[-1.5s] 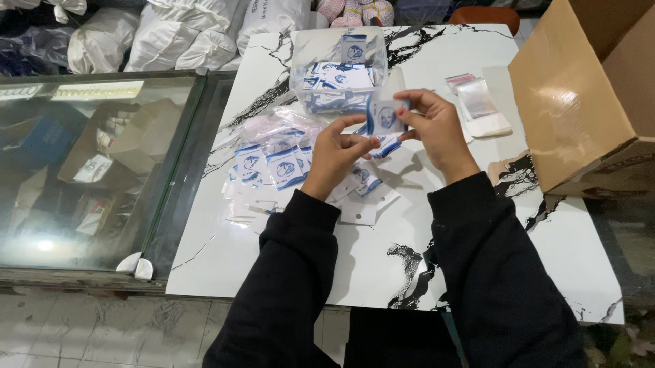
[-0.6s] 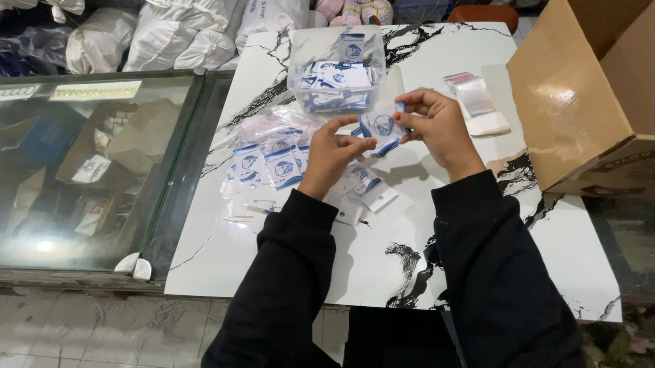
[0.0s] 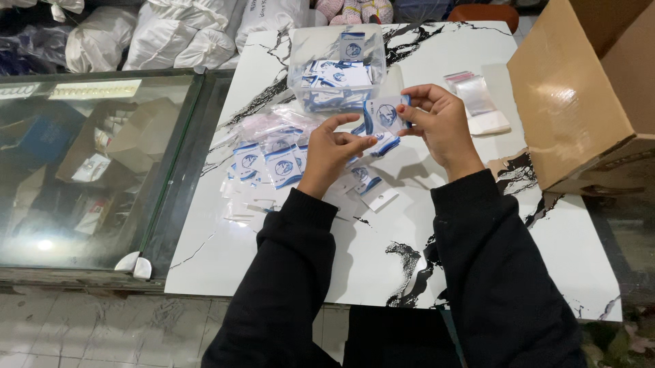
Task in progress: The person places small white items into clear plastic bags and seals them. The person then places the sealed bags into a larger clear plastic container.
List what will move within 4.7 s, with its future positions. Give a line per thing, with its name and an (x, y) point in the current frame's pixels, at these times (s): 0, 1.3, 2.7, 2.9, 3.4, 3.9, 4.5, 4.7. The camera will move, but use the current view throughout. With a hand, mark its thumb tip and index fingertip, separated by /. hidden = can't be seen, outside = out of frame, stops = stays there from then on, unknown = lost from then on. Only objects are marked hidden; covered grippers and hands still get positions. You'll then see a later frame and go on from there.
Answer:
blue and white logo card: (386, 114) (381, 139) (365, 140) (363, 142) (363, 143) (363, 148) (361, 150) (363, 155)
clear plastic bag with white header: (352, 164) (358, 164) (358, 164) (357, 165) (356, 167) (359, 171) (358, 173) (360, 176)
left hand: (377, 141)/(360, 118) (382, 153)/(371, 126) (376, 141)/(369, 137) (373, 139)/(371, 137) (380, 141)/(380, 143) (388, 164)/(380, 148) (387, 161)/(384, 149) (391, 165)/(381, 154)
right hand: (398, 105)/(403, 94) (387, 129)/(385, 110) (378, 117)/(378, 118) (379, 116)/(377, 118) (378, 117)/(378, 121) (367, 127)/(378, 122) (368, 136)/(369, 134) (370, 135)/(373, 130)

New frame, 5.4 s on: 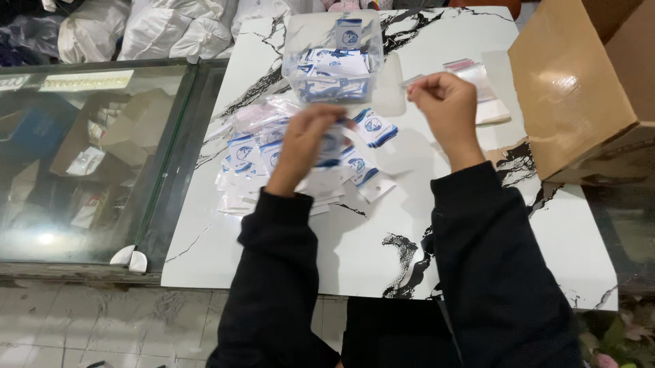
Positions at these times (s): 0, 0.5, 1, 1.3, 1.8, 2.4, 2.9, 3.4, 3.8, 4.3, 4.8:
blue and white logo card: (374, 126) (374, 126) (374, 126) (374, 126) (374, 126) (374, 126) (374, 126) (371, 126) (369, 126) (370, 124) (372, 111)
clear plastic bag with white header: hidden hidden hidden hidden (422, 103) (445, 76) (470, 54) (338, 134) (339, 148) (335, 158) (334, 159)
left hand: (341, 121)/(356, 114) (268, 141)/(231, 113) (286, 130)/(258, 89) (297, 129)/(279, 95) (306, 134)/(305, 111) (357, 128)/(361, 115) (359, 129)/(362, 116) (317, 100)/(337, 92) (332, 106)/(341, 103) (335, 109)/(340, 100) (346, 114)/(341, 106)
right hand: (410, 89)/(411, 87) (416, 110)/(423, 99) (435, 114)/(438, 119) (431, 118)/(432, 123) (430, 115)/(429, 120) (452, 89)/(452, 92) (469, 75)/(461, 83) (335, 143)/(345, 139) (369, 137)/(388, 122) (376, 126)/(381, 119) (380, 102)/(383, 97)

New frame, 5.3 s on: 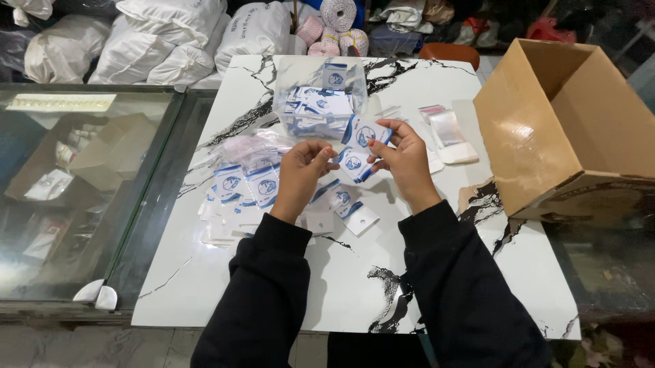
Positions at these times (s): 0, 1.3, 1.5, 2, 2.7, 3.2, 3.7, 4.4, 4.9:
blue and white logo card: (366, 135) (363, 155) (363, 159) (355, 159) (354, 162) (352, 170) (348, 171) (346, 178) (348, 184)
clear plastic bag with white header: (322, 192) (330, 198) (332, 199) (336, 193) (339, 190) (340, 193) (340, 192) (340, 194) (342, 198)
left hand: (333, 149)/(333, 146) (352, 173)/(349, 155) (355, 176)/(351, 163) (357, 170)/(355, 166) (361, 173)/(361, 171) (364, 178)/(362, 170) (361, 175)/(362, 167) (360, 175)/(364, 165) (363, 168)/(367, 164)
right hand: (369, 139)/(377, 125) (374, 149)/(369, 137) (375, 147)/(368, 135) (364, 143)/(366, 137) (361, 142)/(365, 135) (365, 141)/(363, 143) (355, 159)/(359, 151) (361, 156)/(362, 152) (358, 148)/(362, 146)

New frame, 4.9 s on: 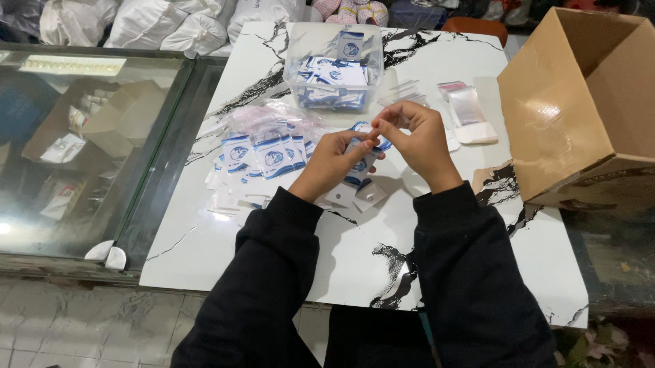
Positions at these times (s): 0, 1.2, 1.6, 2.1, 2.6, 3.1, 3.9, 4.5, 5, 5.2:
blue and white logo card: hidden (365, 140) (365, 140) (365, 140) (365, 140) (365, 140) (363, 138) (365, 132) (369, 124) (373, 119)
clear plastic bag with white header: hidden (423, 125) (423, 125) (431, 104) (386, 108) (355, 140) (330, 140) (339, 154) stops
left hand: (375, 145)/(380, 141) (274, 135)/(242, 103) (280, 124)/(258, 92) (313, 118)/(310, 100) (349, 123)/(358, 126) (339, 130)/(347, 120) (319, 111)/(334, 111) (337, 119)/(344, 125) (335, 128)/(344, 112) (340, 121)/(350, 121)
right hand: (372, 124)/(376, 121) (437, 118)/(442, 113) (431, 138)/(433, 138) (435, 111)/(436, 111) (390, 117)/(395, 118) (373, 129)/(375, 131) (361, 146)/(378, 134) (370, 136)/(378, 121) (377, 126)/(381, 118) (382, 121)/(385, 114)

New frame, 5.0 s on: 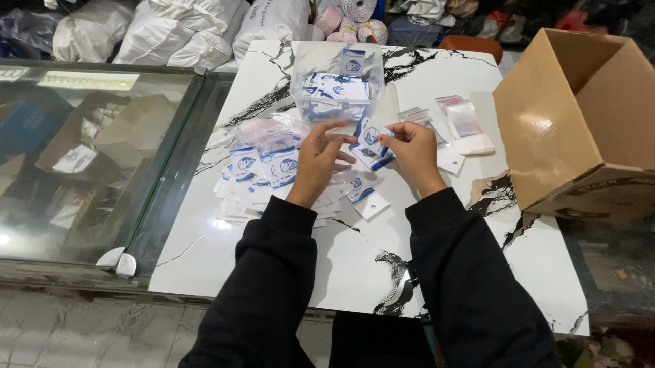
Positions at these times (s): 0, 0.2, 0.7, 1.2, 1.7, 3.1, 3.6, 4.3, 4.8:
blue and white logo card: (372, 135) (375, 130) (374, 132) (377, 126) (380, 125) (377, 126) (383, 122) (373, 135) (375, 131)
clear plastic bag with white header: (343, 166) (342, 167) (346, 172) (347, 172) (347, 171) (351, 177) (351, 178) (348, 187) (332, 187)
left hand: (340, 138)/(348, 123) (344, 131)/(353, 132) (350, 140)/(360, 130) (354, 145)/(358, 122) (351, 148)/(356, 136) (354, 143)/(350, 138) (356, 144)/(355, 142) (361, 152)/(356, 151) (359, 153)/(355, 153)
right hand: (379, 137)/(383, 130) (383, 132)/(387, 125) (384, 127)/(381, 131) (388, 119)/(385, 125) (391, 118)/(388, 123) (387, 120)/(387, 124) (394, 116)/(393, 118) (382, 125)/(381, 128) (385, 121)/(383, 127)

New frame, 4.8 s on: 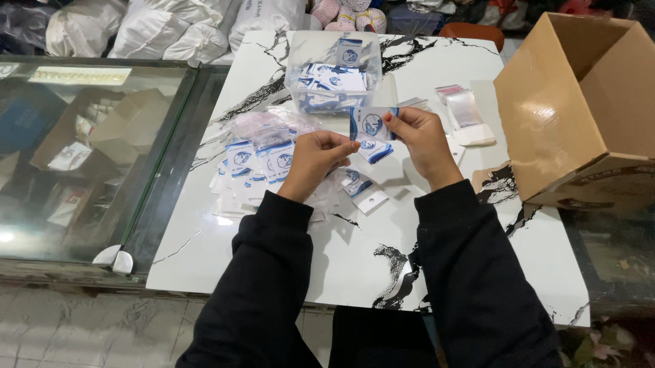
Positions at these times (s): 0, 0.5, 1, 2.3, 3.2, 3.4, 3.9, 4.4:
blue and white logo card: (372, 124) (367, 134) (383, 146) (374, 146) (355, 155) (359, 157) (354, 158) (353, 158)
clear plastic bag with white header: (330, 182) (331, 181) (336, 183) (341, 187) (343, 181) stops
left hand: (357, 146)/(353, 146) (358, 140)/(354, 143) (366, 156)/(364, 157) (370, 158)/(368, 160) (358, 147)/(357, 146) (369, 152)/(367, 148) (370, 164)/(368, 158) (369, 162)/(370, 157)
right hand: (383, 113)/(381, 119) (379, 125)/(377, 128) (389, 135)/(388, 139) (377, 131)/(374, 123) (359, 145)/(363, 133) (365, 134)/(366, 128) (369, 127)/(370, 127) (371, 126)/(373, 125)

